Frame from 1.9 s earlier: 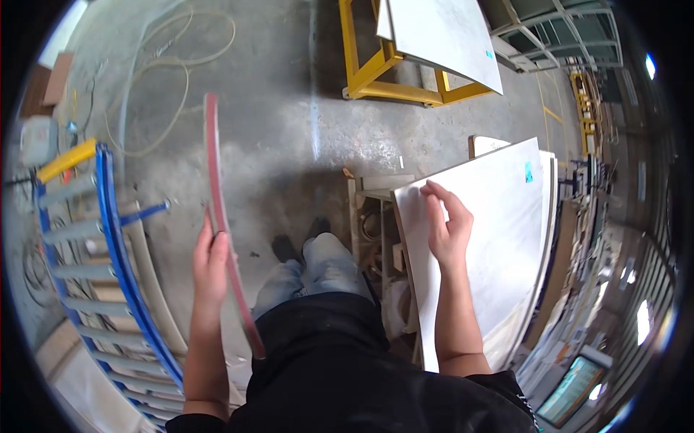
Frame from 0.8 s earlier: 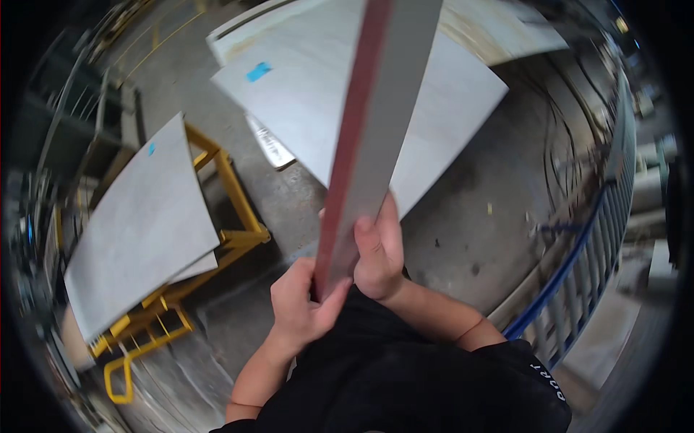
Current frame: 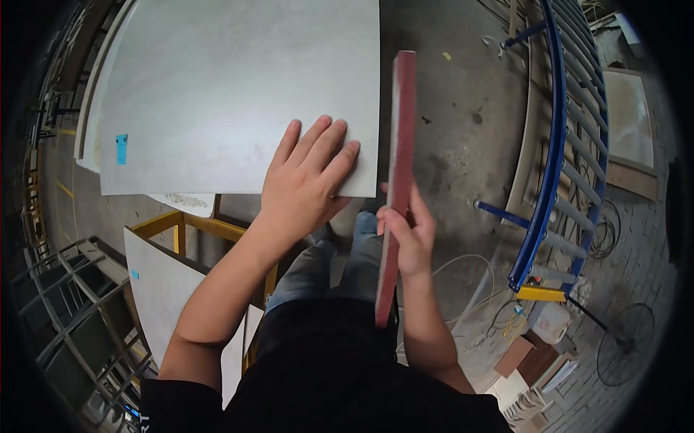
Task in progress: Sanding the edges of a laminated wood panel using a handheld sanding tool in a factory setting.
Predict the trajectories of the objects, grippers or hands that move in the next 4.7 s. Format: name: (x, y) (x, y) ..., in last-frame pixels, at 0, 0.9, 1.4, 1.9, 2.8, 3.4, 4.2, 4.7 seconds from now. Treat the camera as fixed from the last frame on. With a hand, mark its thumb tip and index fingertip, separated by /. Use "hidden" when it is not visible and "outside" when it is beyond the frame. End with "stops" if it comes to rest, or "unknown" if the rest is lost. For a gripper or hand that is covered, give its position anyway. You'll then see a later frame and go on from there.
long white sanding block with red abrasive edge: (399, 186) (379, 190) (374, 216) (380, 200) (395, 227) (433, 272) (426, 278) (439, 265)
left hand: (345, 190)/(352, 146) (325, 176)/(352, 144) (320, 179)/(348, 148) (321, 180)/(352, 144) (342, 193)/(346, 148) (344, 190)/(351, 148) (328, 201)/(336, 161) (347, 190)/(352, 164)
right hand: (387, 209)/(403, 170) (378, 212)/(381, 178) (372, 227)/(376, 193) (374, 226)/(379, 193) (398, 226)/(406, 204) (437, 273)/(445, 258) (430, 274)/(433, 262) (440, 270)/(449, 253)

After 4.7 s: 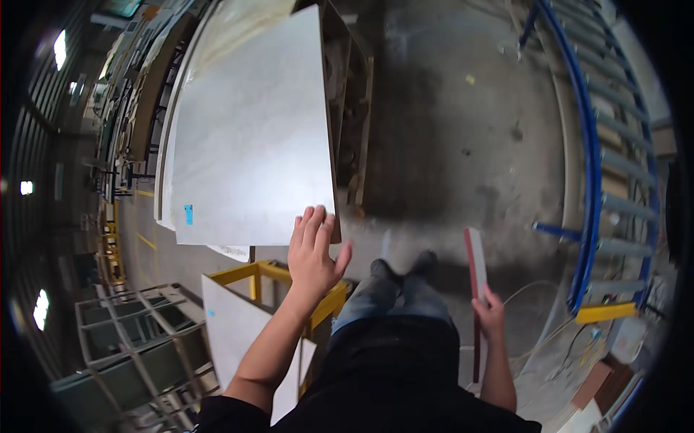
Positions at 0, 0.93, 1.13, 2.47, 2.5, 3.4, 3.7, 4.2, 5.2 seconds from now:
long white sanding block with red abrasive edge: (479, 298) (410, 36) (389, 24) (243, 14) stops
squarish grey laminated panel with blue sticker: (252, 146) (252, 146) (252, 146) (270, 169) (275, 169) (241, 133) (244, 124) (248, 145) (231, 134)
left hand: (336, 236)/(332, 216) (346, 187)/(326, 150) (339, 129)/(318, 98) (344, 266)/(346, 289) (341, 271)/(347, 295) (246, 231)/(276, 253) (249, 226)/(274, 249) (313, 259)/(337, 273) (326, 291)/(339, 289)
right hand: (475, 302)/(485, 284) (415, 54)/(414, 32) (398, 34)/(394, 17) (277, 15)/(271, 16) (288, 18)/(283, 20) (296, 41)/(291, 40) (303, 38)/(295, 36) (309, 36)/(295, 39) (265, 138)/(247, 125)

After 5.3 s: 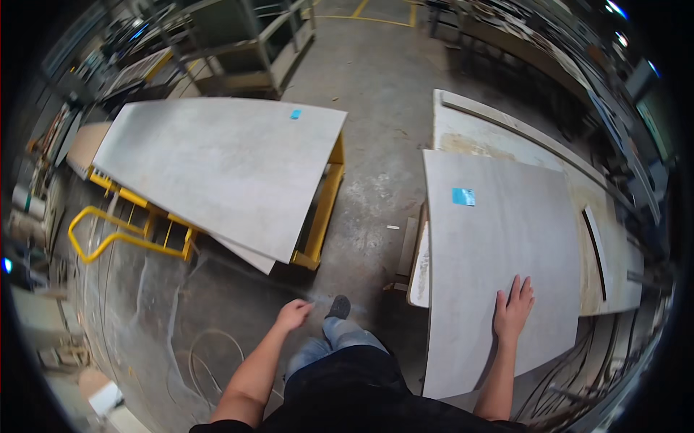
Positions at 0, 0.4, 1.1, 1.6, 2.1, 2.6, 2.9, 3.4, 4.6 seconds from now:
left hand: (307, 308)/(305, 312) (255, 292)/(253, 298) (343, 106)/(341, 110) (361, 79)/(359, 82) (395, 49)/(393, 51) (417, 46)/(415, 48) (420, 36)/(417, 40) (436, 36)/(435, 39) (434, 13)/(432, 16)
right hand: (501, 291)/(518, 273) (499, 292)/(519, 277) (525, 273)/(536, 290) (518, 230)/(520, 257) (495, 101)/(498, 109) (441, 94)/(438, 97) (465, 77)/(463, 81) (453, 70)/(450, 72) (436, 57)/(434, 59)

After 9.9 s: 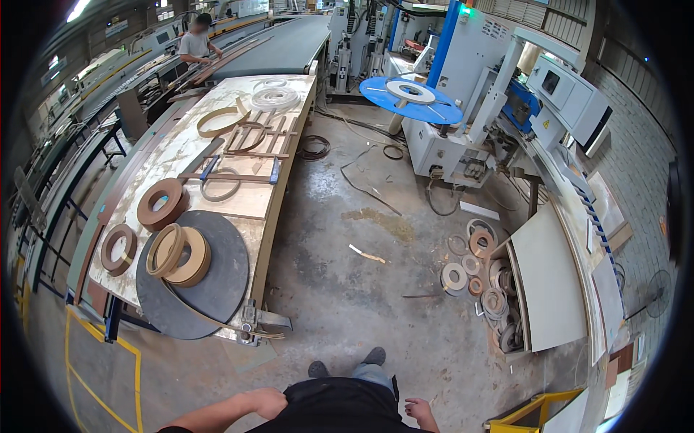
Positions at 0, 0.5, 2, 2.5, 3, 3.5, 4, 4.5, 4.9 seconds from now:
left hand: (279, 414)/(275, 411) (279, 415)/(277, 411) (277, 415)/(275, 411) (277, 414)/(274, 410) (274, 410)/(272, 407) (269, 400)/(270, 400) (272, 396)/(271, 397) (289, 399)/(284, 397) (288, 402)/(277, 402)

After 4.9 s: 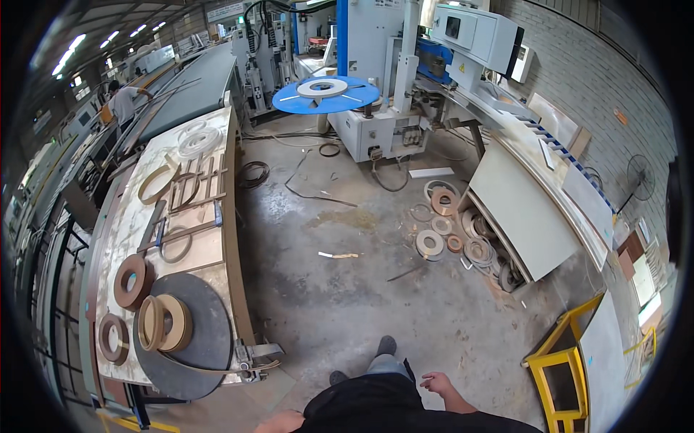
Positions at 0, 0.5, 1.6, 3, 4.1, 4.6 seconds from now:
left hand: (312, 420)/(305, 423) (299, 414)/(300, 414) (442, 361)/(437, 359) (563, 315)/(559, 315) (570, 319)/(565, 319) (572, 322)/(568, 322)
right hand: (421, 384)/(420, 379) (425, 391)/(423, 387) (517, 380)/(515, 380) (603, 258)/(605, 251) (593, 235)/(595, 226) (605, 254)/(606, 242)

